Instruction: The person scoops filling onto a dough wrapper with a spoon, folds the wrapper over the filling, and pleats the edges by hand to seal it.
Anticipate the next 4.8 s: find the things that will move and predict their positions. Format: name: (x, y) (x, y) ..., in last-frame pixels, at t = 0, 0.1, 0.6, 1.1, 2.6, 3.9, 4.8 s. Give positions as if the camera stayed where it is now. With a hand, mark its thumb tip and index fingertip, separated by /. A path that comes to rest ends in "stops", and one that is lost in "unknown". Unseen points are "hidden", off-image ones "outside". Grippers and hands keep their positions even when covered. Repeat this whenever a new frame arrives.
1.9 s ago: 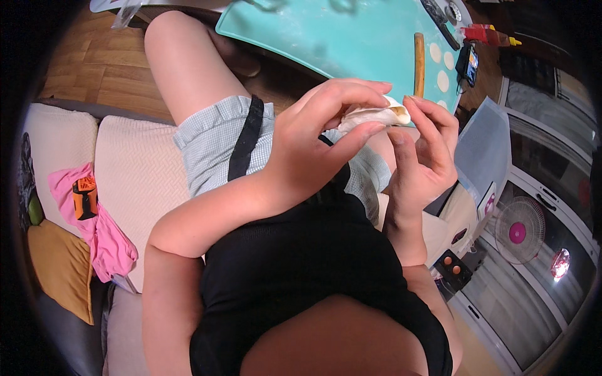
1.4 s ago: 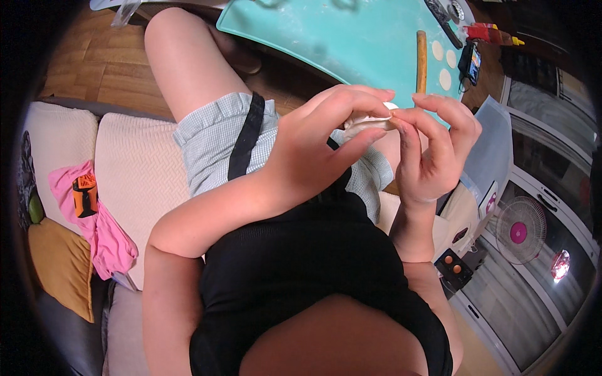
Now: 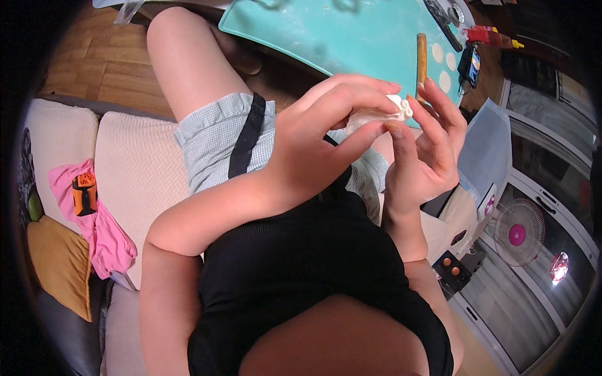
pleated white dumpling: (381, 115) (379, 115) (367, 112) (368, 112) (341, 122) (327, 118) (327, 128)
left hand: (367, 126)/(383, 101) (367, 126)/(385, 104) (363, 127)/(372, 85) (357, 122)/(369, 88) (325, 131)/(341, 108) (325, 129)/(339, 111) (319, 127)/(330, 104)
right hand: (379, 123)/(408, 98) (378, 123)/(408, 98) (380, 124)/(394, 105) (457, 132)/(388, 67) (384, 105)/(324, 90) (348, 111)/(316, 95) (348, 110)/(317, 95)

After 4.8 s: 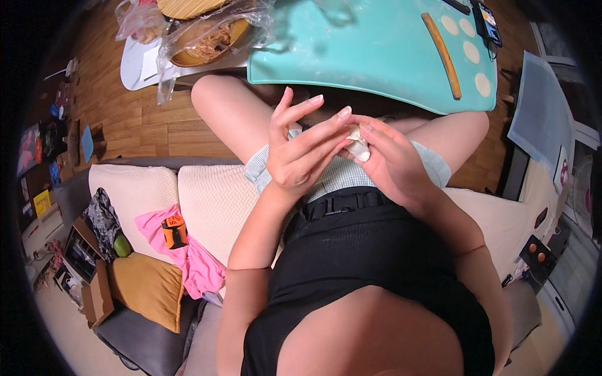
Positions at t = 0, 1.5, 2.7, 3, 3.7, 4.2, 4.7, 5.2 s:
pleated white dumpling: (357, 145) outside outside stops
round dough wrapper: (450, 25) (450, 25) (450, 25) (447, 25) (275, 43) (183, 121) (162, 131) (171, 130)
metal spoon: hidden (237, 53) (237, 53) (237, 53) (237, 53) (231, 47) (202, 45) (214, 52)
left hand: (347, 147)/(348, 126) (289, 22)/(249, 7) (313, 56)/(305, 28) (331, 85)/(333, 61) (283, 46)/(330, 34) (220, 103)/(231, 79) (231, 95)/(246, 70) (243, 90)/(260, 66)
right hand: (367, 124)/(339, 119) outside (450, 35)/(459, 37) (444, 32)/(462, 42) (324, 45)/(327, 38) (249, 50)/(240, 42) (205, 41)/(196, 41) (243, 43)/(223, 50)

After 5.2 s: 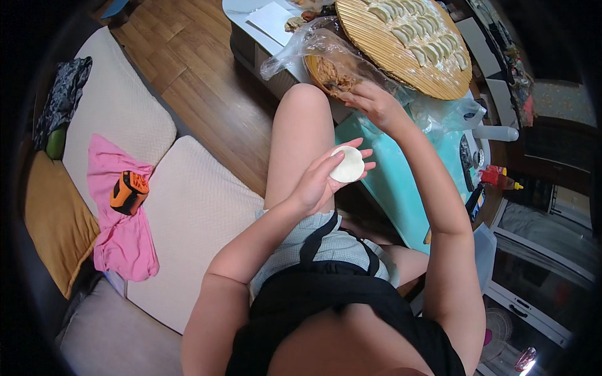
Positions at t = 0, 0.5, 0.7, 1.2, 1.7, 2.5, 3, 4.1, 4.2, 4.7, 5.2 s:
round dough wrapper: (346, 164) (345, 166) (342, 165) (351, 173) (351, 175) (345, 171) (339, 169) (314, 150) (309, 147) (308, 130) (311, 138)
metal spoon: (342, 91) (339, 64) (340, 78) (343, 74) (347, 90) (364, 96) (362, 101) (364, 100) (366, 99) (377, 90) (356, 95)
left hand: (342, 150)/(360, 142) (340, 152)/(358, 144) (338, 152)/(356, 145) (349, 160)/(365, 153) (350, 162)/(366, 156) (345, 159)/(361, 153) (339, 156)/(355, 149) (306, 137)/(322, 127) (302, 135)/(318, 124) (295, 118)/(314, 106) (299, 125)/(317, 114)
right hand: (356, 105)/(343, 94) (350, 70)/(342, 60) (354, 84)/(346, 74) (355, 82)/(347, 72) (366, 101)/(352, 89) (370, 113)/(367, 102) (369, 114)/(366, 104) (382, 103)/(370, 100) (384, 100)/(372, 98) (398, 95)/(386, 92) (364, 109)/(361, 97)

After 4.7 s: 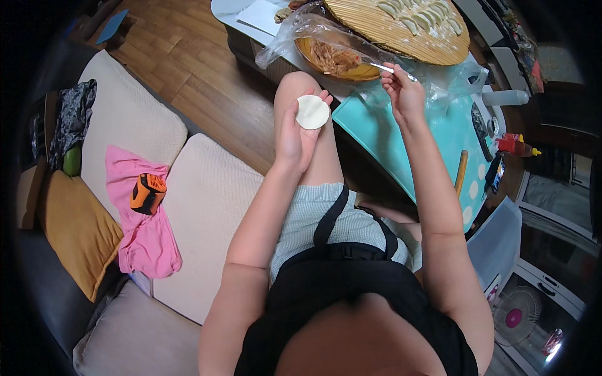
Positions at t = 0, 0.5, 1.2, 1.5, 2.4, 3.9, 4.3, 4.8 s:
round dough wrapper: (311, 112) (315, 119) (320, 123) (322, 125) (322, 126) (310, 121) (332, 96) (400, 131)
metal spoon: (374, 65) (352, 71) (347, 77) (356, 79) (359, 79) (365, 75) (405, 86) (425, 155)
left hand: (296, 101)/(314, 89) (300, 108)/(318, 96) (306, 110)/(324, 100) (309, 112)/(326, 102) (312, 114)/(330, 104) (296, 110)/(315, 99) (305, 83)/(333, 70) (364, 111)/(392, 101)
right hand: (397, 67)/(385, 66) (364, 84)/(359, 73) (360, 84)/(357, 76) (367, 87)/(366, 80) (373, 93)/(367, 83) (390, 76)/(378, 76) (442, 87)/(425, 86) (432, 185)/(435, 174)

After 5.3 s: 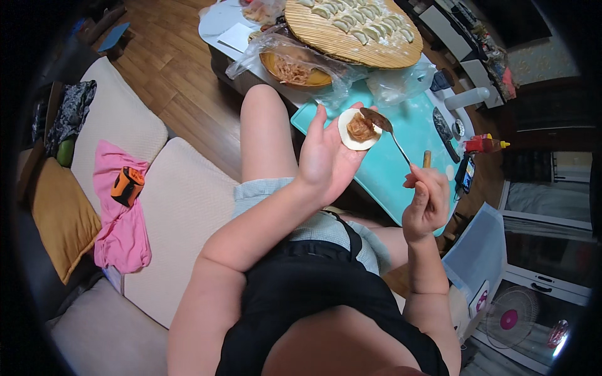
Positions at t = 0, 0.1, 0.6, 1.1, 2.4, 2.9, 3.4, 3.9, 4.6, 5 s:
round dough wrapper: (359, 129) (362, 130) (369, 157) (367, 158) (365, 173) (366, 168) (283, 147) (281, 148) (278, 149) (276, 150)
metal spoon: (394, 140) (403, 141) (411, 172) (429, 170) (416, 183) (402, 167) (314, 75) (304, 102) (310, 88) (310, 81)
left hand: (319, 104)/(364, 104) (321, 104)/(368, 105) (335, 105)/(388, 134) (338, 112)/(388, 130) (333, 125)/(385, 143) (332, 122)/(384, 146) (248, 123)/(294, 124) unknown
right hand: (415, 182)/(414, 168) (430, 181)/(423, 166) (462, 205)/(447, 186) (482, 182)/(458, 180) (477, 186)/(449, 190) (468, 158)/(444, 167) (322, 92)/(320, 81) (312, 119)/(308, 107) (319, 95)/(317, 88) (323, 86)/(318, 82)

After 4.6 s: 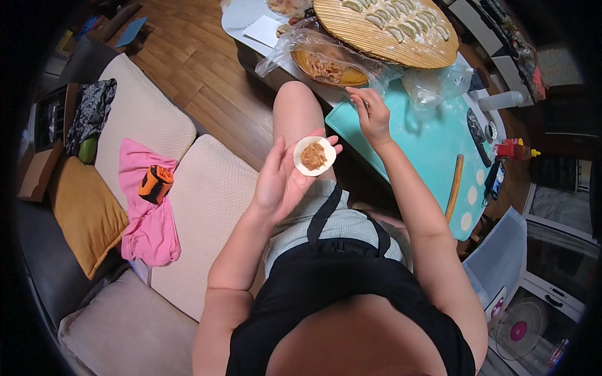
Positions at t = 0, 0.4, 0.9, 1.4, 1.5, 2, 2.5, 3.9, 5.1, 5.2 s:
round dough wrapper: (314, 156) (312, 156) (319, 152) (372, 194) (375, 196) (394, 196) (395, 205) (392, 226) stops
left hand: (281, 134)/(324, 131) (278, 134)/(321, 131) (285, 129)/(331, 127) (369, 155)/(376, 154) (377, 162)/(377, 158) (388, 191)/(391, 169) (380, 229)/(383, 181) (368, 235)/(382, 243) (365, 239)/(377, 242) (371, 242)/(382, 245)
right hand: (355, 96)/(352, 88) (358, 86)/(353, 81) (352, 97)/(344, 85) (387, 176)/(364, 181) (389, 182)/(367, 187) (429, 195)/(394, 179) (416, 195)/(398, 189) (415, 210)/(384, 197) (407, 205)/(379, 201) (409, 203)/(380, 199)

